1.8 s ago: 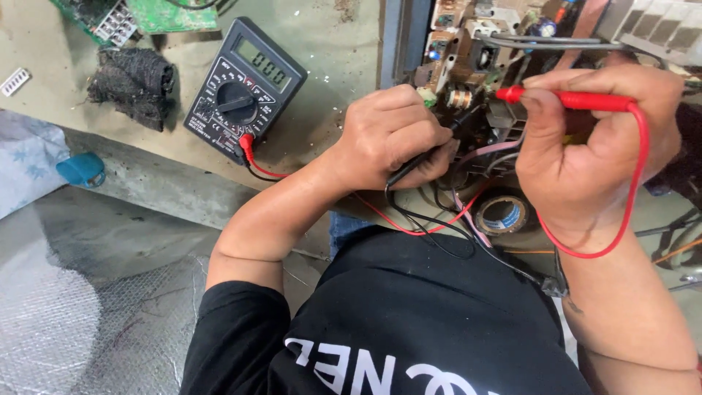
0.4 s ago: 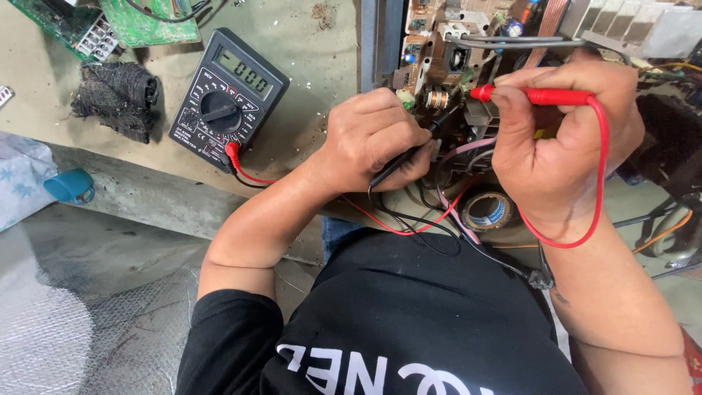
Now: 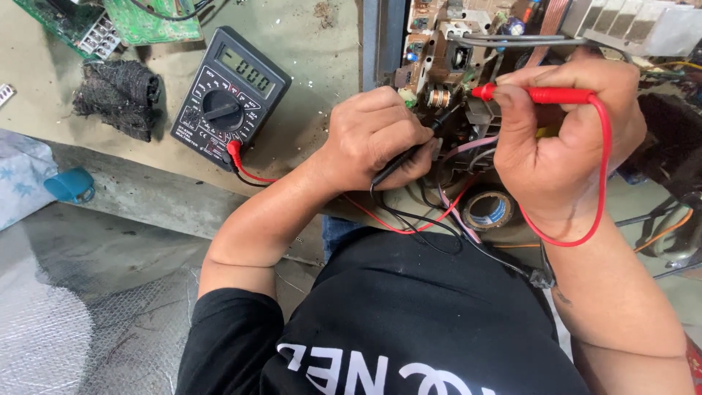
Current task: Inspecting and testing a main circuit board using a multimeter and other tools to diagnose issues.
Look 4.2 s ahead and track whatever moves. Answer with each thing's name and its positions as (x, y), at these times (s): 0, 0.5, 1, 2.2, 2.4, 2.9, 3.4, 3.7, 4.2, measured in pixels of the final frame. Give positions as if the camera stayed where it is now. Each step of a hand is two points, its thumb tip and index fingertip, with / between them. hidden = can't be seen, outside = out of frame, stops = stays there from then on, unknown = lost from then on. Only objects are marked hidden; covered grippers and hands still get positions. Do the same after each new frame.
red multimeter probe: (535, 95) (537, 95) (533, 99) (601, 183) (562, 170) (459, 114) (455, 103) (452, 89) (451, 83)
black multimeter probe: (410, 151) (410, 152) (406, 154) (345, 103) (323, 6) (342, 58) (346, 68) (354, 62) (358, 60)
left hand: (431, 132)/(425, 137) (434, 134)/(425, 139) (431, 133)/(425, 138) (375, 70)/(369, 74) outside (371, 43)/(372, 46) (371, 48)/(371, 53) (373, 40)/(376, 44) (377, 37)/(379, 39)
right hand: (509, 81)/(522, 87) (512, 80)/(526, 86) (507, 83)/(519, 92) (571, 177)/(611, 185) (543, 166)/(547, 177) (444, 92)/(462, 114) (449, 87)/(446, 92) (445, 80)/(437, 72) (441, 79)/(439, 57)

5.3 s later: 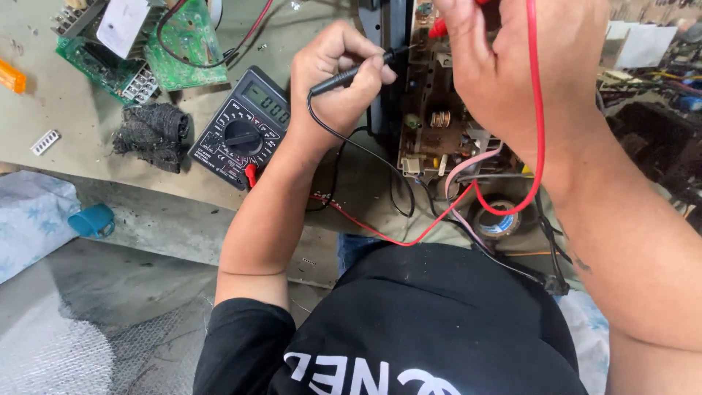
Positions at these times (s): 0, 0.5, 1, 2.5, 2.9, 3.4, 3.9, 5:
red multimeter probe: hidden hidden (464, 11) (472, 11) (473, 13) (471, 14) (474, 13) (480, 15)

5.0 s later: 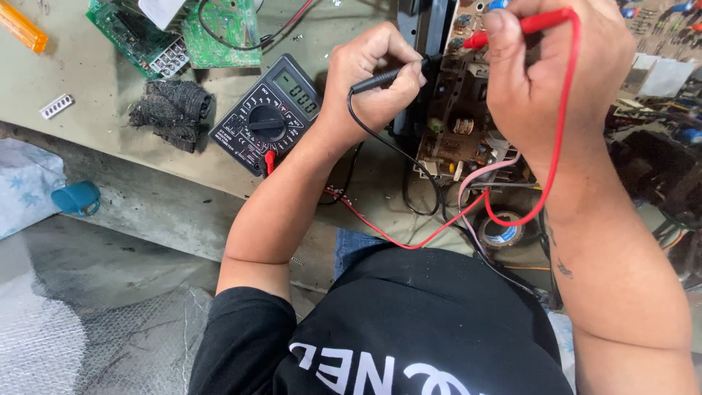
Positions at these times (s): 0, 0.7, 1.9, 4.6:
red multimeter probe: (519, 27) (516, 18) (519, 19) outside
black multimeter probe: (389, 76) (384, 64) (394, 62) (370, 53)
left hand: (413, 69)/(413, 74) (413, 54)/(407, 60) (413, 55)/(413, 61) (383, 37)/(381, 37)
right hand: (499, 8)/(508, 29) outside/(505, 22) outside/(508, 21) outside

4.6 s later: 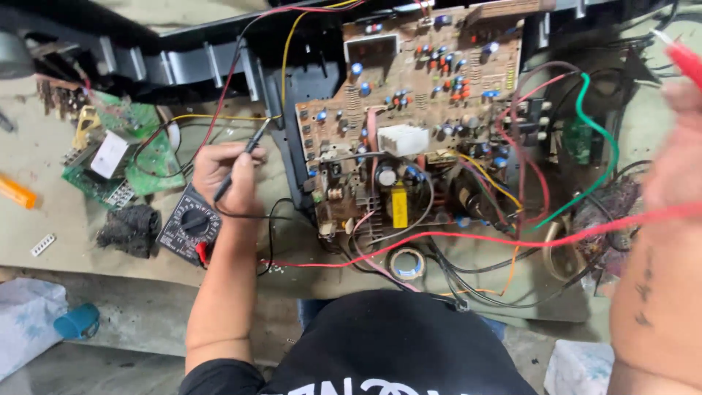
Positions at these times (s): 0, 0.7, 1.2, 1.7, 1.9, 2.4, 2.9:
red multimeter probe: (686, 63) (557, 53) (512, 52) (440, 49) (511, 60) (503, 64) (500, 68)
black multimeter probe: (238, 165) (363, 75) (398, 70) (400, 67) (410, 74) stops
left hand: (243, 153)/(245, 153) (386, 71)/(375, 64) (418, 67)/(409, 66) (420, 61)/(418, 59) (430, 73)/(427, 67) stops
right hand: (700, 105)/(682, 73) (560, 44)/(564, 49) unknown

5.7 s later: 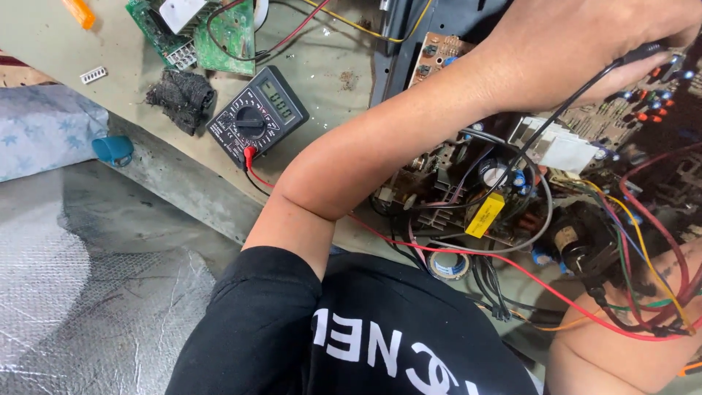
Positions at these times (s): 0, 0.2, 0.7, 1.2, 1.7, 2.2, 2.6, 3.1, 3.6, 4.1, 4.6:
black multimeter probe: (638, 55) (637, 55) (634, 47) (651, 40) (670, 34) (658, 36) (664, 33) (671, 29) (697, 48) (676, 61) (663, 62)

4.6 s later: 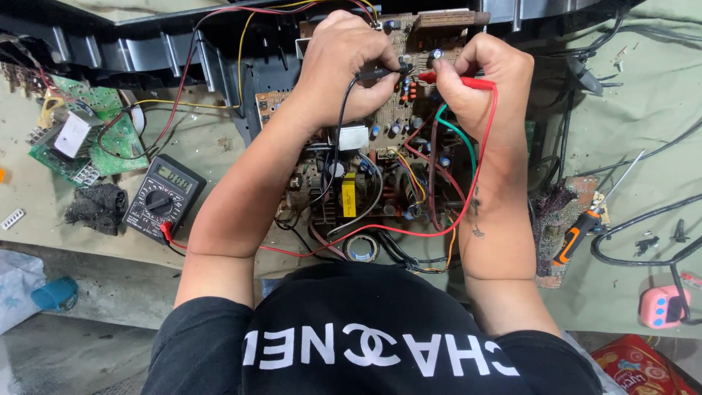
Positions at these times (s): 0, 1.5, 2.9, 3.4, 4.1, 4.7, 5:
red multimeter probe: (455, 80) (462, 76) (466, 81) (476, 79) stops
right hand: (441, 61)/(459, 80) (448, 55)/(470, 79) (456, 47)/(473, 80) (477, 43)/(495, 85) stops

